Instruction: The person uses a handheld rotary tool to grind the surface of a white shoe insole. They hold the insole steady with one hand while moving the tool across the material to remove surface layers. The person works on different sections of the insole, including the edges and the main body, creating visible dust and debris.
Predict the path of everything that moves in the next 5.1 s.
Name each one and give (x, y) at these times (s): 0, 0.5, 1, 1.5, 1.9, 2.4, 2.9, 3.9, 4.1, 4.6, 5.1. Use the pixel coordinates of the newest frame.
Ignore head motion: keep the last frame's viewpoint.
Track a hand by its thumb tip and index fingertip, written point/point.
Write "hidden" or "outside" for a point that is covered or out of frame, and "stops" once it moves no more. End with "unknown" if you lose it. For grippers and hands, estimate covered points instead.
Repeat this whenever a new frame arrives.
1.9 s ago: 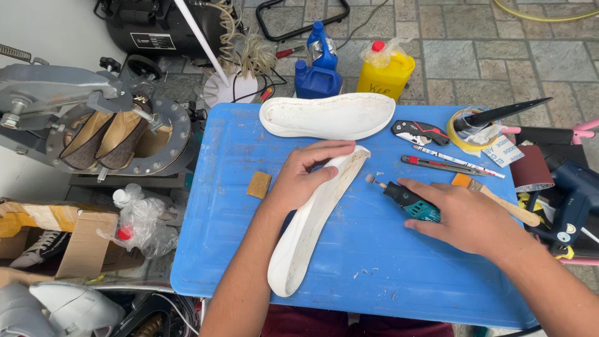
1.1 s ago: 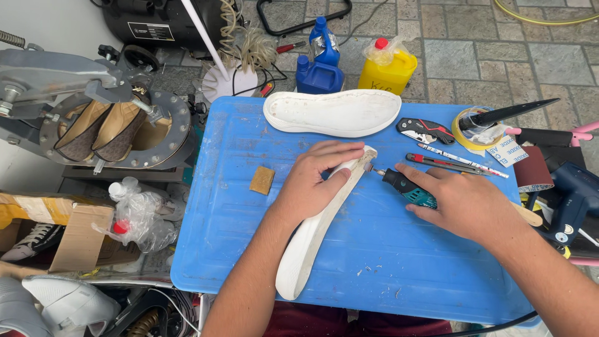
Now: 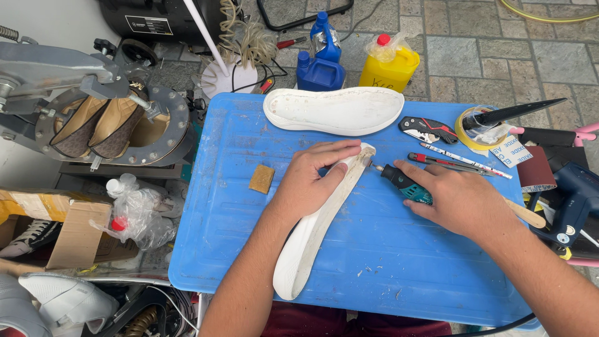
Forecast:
teal and black rotary tool: (407, 186) (403, 192) (403, 191) (404, 191) (399, 201) (405, 190) (400, 199) (394, 204) (403, 192) (394, 200) (396, 197)
right hand: (407, 207)/(391, 159) (405, 212)/(392, 166) (403, 213)/(391, 166) (403, 211)/(392, 165) (400, 220)/(389, 175) (406, 213)/(395, 165) (401, 219)/(390, 173) (397, 224)/(385, 178) (402, 214)/(394, 169) (396, 220)/(386, 175) (397, 221)/(388, 174)

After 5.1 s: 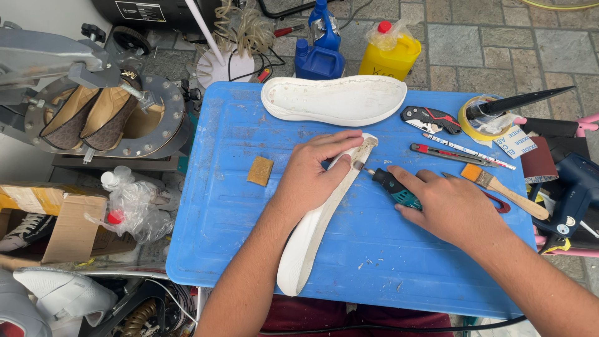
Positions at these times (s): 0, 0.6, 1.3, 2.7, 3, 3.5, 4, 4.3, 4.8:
teal and black rotary tool: (398, 190) (394, 199) (398, 190) (395, 200) (396, 193) (391, 205) (394, 197) (391, 201) (400, 194)
right hand: (399, 213)/(390, 167) (397, 220)/(385, 173) (398, 214)/(390, 168) (396, 221)/(382, 173) (394, 216)/(385, 168) (392, 225)/(381, 178) (393, 220)/(383, 173) (391, 226)/(381, 177) (400, 217)/(389, 168)

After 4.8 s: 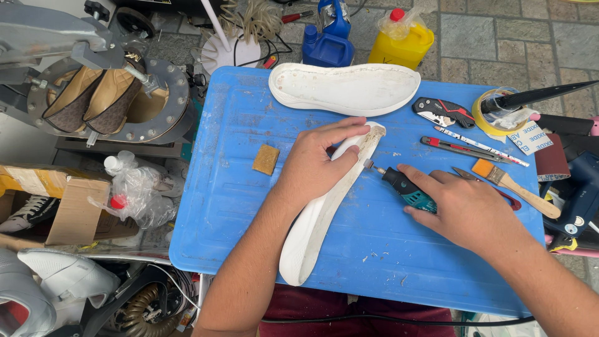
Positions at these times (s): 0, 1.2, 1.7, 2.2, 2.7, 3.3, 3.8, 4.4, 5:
white shoe insole: (323, 204) (326, 205) (326, 205) (326, 205) (328, 204) (327, 205) (328, 204) (323, 191) (318, 202)
teal and black rotary tool: (409, 191) (398, 204) (402, 198) (398, 204) (399, 200) (396, 207) (396, 204) (435, 233) (458, 218)
left hand: (358, 150)/(369, 126) (350, 148)/(356, 135) (348, 149)/(354, 135) (348, 151)/(353, 136) (348, 148)/(352, 135) (348, 149)/(353, 136) (346, 148)/(352, 135) (320, 151)/(336, 118) (356, 197)/(358, 148)
right hand: (408, 214)/(399, 164) (394, 225)/(386, 177) (398, 222)/(391, 173) (396, 226)/(384, 178) (395, 224)/(388, 175) (394, 229)/(383, 180) (396, 228)/(384, 179) (437, 261)/(408, 208) (444, 247)/(440, 196)

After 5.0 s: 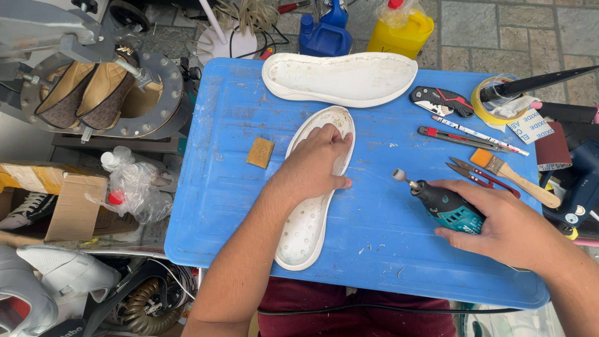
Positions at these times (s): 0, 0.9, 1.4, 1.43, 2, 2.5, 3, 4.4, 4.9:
white shoe insole: (312, 195) (312, 187) (303, 185) stops
teal and black rotary tool: (450, 209) (431, 207) (376, 184) (376, 183) (374, 182) (373, 182) (371, 188) (368, 189) (373, 185)
left hand: (349, 190)/(351, 140) (327, 147)/(345, 106) (321, 130)/(330, 106) stops
right hand: (437, 238)/(433, 187) (415, 232)/(416, 178) (368, 207)/(359, 156) (368, 207)/(359, 156) (368, 205)/(357, 156) (368, 206)/(359, 158) (367, 210)/(354, 162) (366, 212)/(353, 164) (373, 208)/(358, 162)

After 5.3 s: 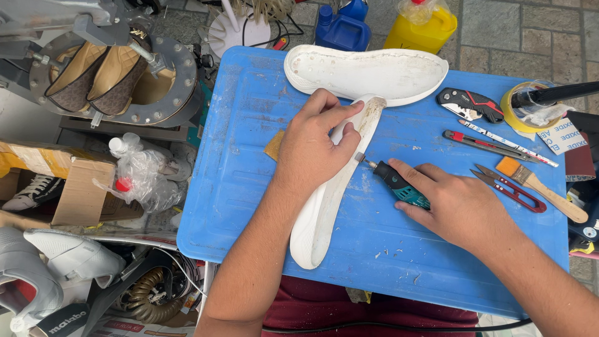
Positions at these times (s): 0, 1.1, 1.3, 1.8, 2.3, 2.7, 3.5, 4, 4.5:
teal and black rotary tool: (402, 186) (395, 201) (400, 191) (394, 200) (391, 206) (394, 202) (400, 191) (399, 189) (396, 198)
left hand: (352, 130)/(363, 103) (345, 127)/(353, 102) (345, 127)/(350, 98) stops
right hand: (397, 210)/(389, 159) (388, 222)/(380, 171) (396, 215)/(387, 163) (390, 224)/(380, 171) (388, 229)/(376, 177) (392, 226)/(380, 174) (399, 215)/(385, 166) (396, 214)/(384, 163) (393, 223)/(380, 172)

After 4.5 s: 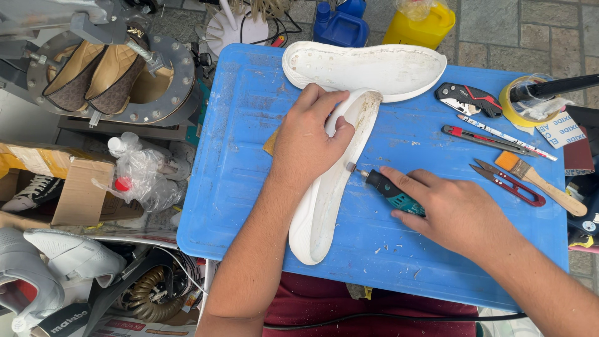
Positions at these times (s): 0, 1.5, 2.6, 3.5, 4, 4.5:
teal and black rotary tool: (395, 194) (396, 197) (391, 202) (391, 207) (393, 203) (394, 202)
right hand: (392, 219)/(379, 168) (391, 221)/(380, 169) (388, 227)/(374, 178) (388, 229)/(374, 179) (389, 227)/(376, 176) (391, 227)/(378, 175)

